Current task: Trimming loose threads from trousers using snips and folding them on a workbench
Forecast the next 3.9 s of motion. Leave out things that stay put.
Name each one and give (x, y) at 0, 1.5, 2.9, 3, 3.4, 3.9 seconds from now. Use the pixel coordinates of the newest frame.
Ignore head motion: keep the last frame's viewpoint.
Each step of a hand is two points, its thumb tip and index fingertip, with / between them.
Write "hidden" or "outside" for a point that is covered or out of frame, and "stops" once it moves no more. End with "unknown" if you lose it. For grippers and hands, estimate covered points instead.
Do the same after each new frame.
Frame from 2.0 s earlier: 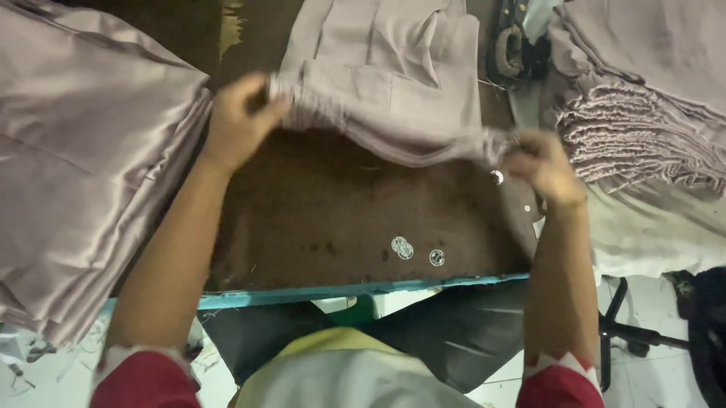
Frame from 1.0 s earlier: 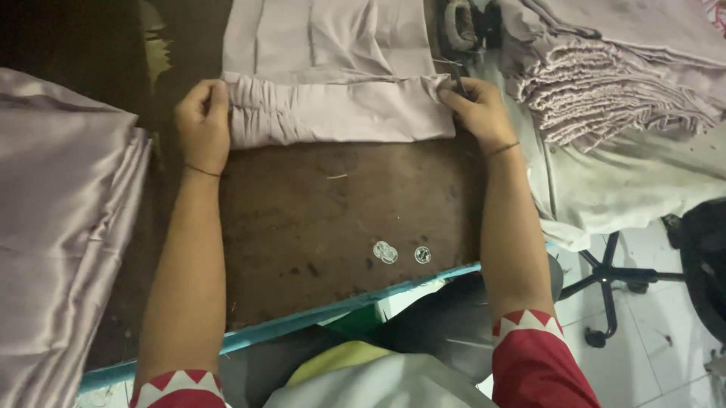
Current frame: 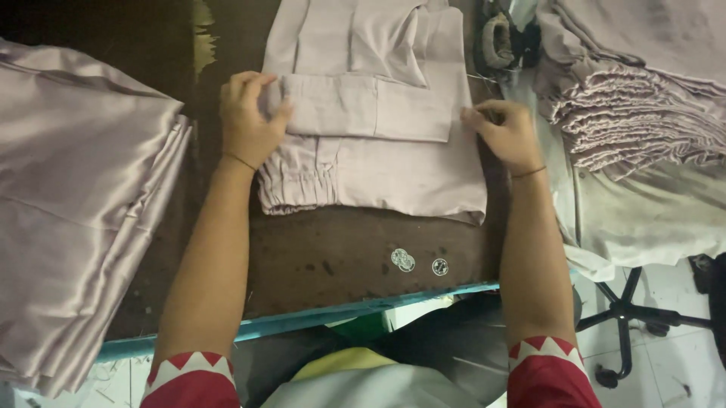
blue thread snips: (490, 116) (469, 136) (460, 138) (468, 134) (474, 155) (486, 133)
left hand: (287, 103)/(277, 80) (315, 141)/(313, 131) (306, 117)/(304, 112) (304, 127)/(299, 122) (288, 139)/(307, 133) (297, 131)/(302, 135)
right hand: (464, 112)/(465, 118) (442, 158)/(442, 133) (438, 158)/(456, 154) (443, 157)/(447, 150) (446, 181)/(442, 173) (465, 145)/(470, 146)

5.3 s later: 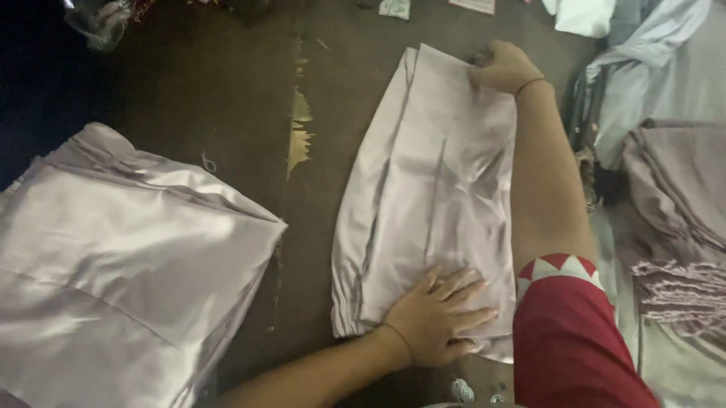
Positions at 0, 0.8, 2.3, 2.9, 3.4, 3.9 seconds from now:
mauve satin trousers: (431, 198) (440, 245) (458, 285) (429, 301) (440, 297) (402, 292)
left hand: (475, 350)/(496, 312) (467, 353)/(479, 312) (351, 328)/(375, 311) (427, 209)/(436, 182) (378, 291)/(337, 266) (411, 184)/(434, 158)
right hand: (471, 71)/(481, 58) (482, 259)/(476, 253) (490, 392)/(488, 397) (513, 303)/(524, 274) (542, 297)/(552, 284) outside

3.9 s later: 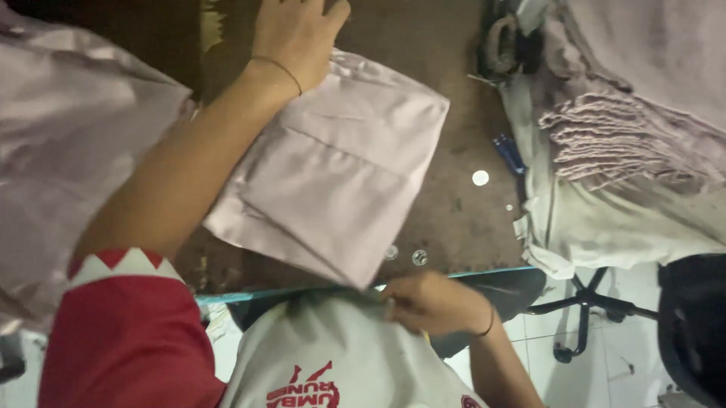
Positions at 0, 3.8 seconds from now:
mauve satin trousers: (331, 170) (129, 148)
right hand: (393, 315)/(384, 300) (473, 185)/(503, 160)

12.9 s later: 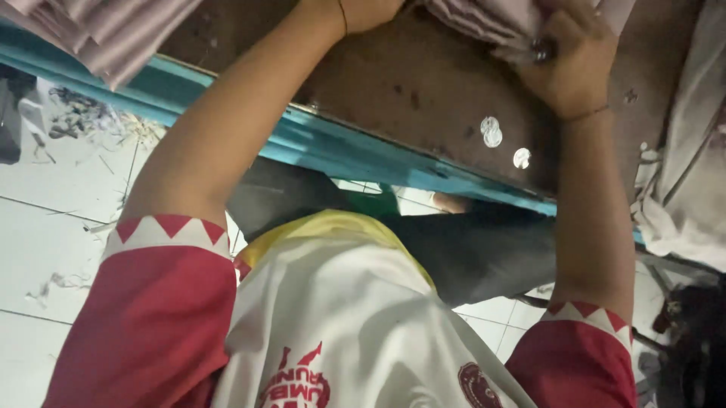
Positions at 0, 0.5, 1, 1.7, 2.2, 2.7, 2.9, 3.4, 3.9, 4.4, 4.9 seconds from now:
mauve satin trousers: (510, 17) (525, 2) (515, 7) outside outside outside outside outside outside outside outside
blue thread snips: (541, 49) (565, 46) (589, 24) (649, 17) (607, 11) (568, 6) (561, 13) outside outside (589, 17) (589, 53)
right hand: (491, 55)/(549, 47) (549, 32)/(543, 26) (581, 13)/(556, 8) (653, 6)/(645, 7) outside (515, 54)/outside (533, 54)/outside outside outside (534, 63)/outside (566, 61)/(571, 41)

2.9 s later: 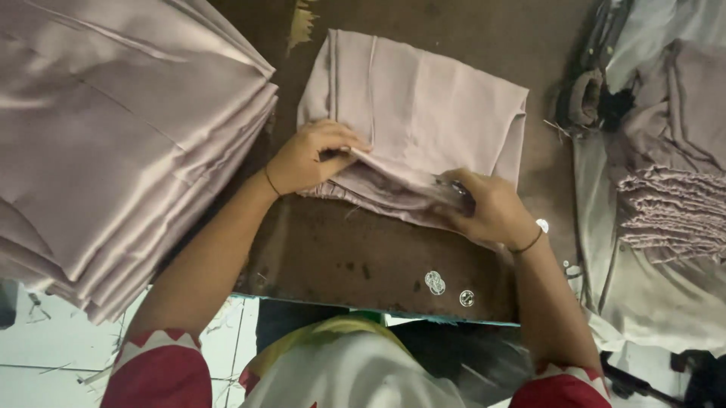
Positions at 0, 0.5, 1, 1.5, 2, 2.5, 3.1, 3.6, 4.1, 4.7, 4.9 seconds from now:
mauve satin trousers: (414, 125) (413, 141) (413, 141) (414, 132) stops
blue thread snips: (458, 190) (513, 51) (511, 95) (479, 192) (492, 207) (470, 173) (466, 170) (488, 163) (452, 163) (448, 173) (455, 167)
left hand: (356, 160)/(365, 152) (391, 35)/(376, 47) (392, 62)/(400, 54) (365, 180)/(364, 153) (312, 171)/(317, 155) (401, 155)/(407, 147) (390, 138)/(411, 126) (389, 139)/(409, 133) (404, 162)/(418, 134) (402, 159)/(409, 166) (408, 172)/(413, 162)
right hand: (447, 220)/(443, 181) (485, 65)/(496, 83) (482, 116)/(492, 129) (448, 227)/(455, 174) (476, 214)/(476, 198) (451, 183)/(456, 164) (433, 176)/(444, 148) (467, 159)/(458, 151) (428, 167)/(428, 159) (427, 169)/(423, 155) (432, 163)/(434, 149)

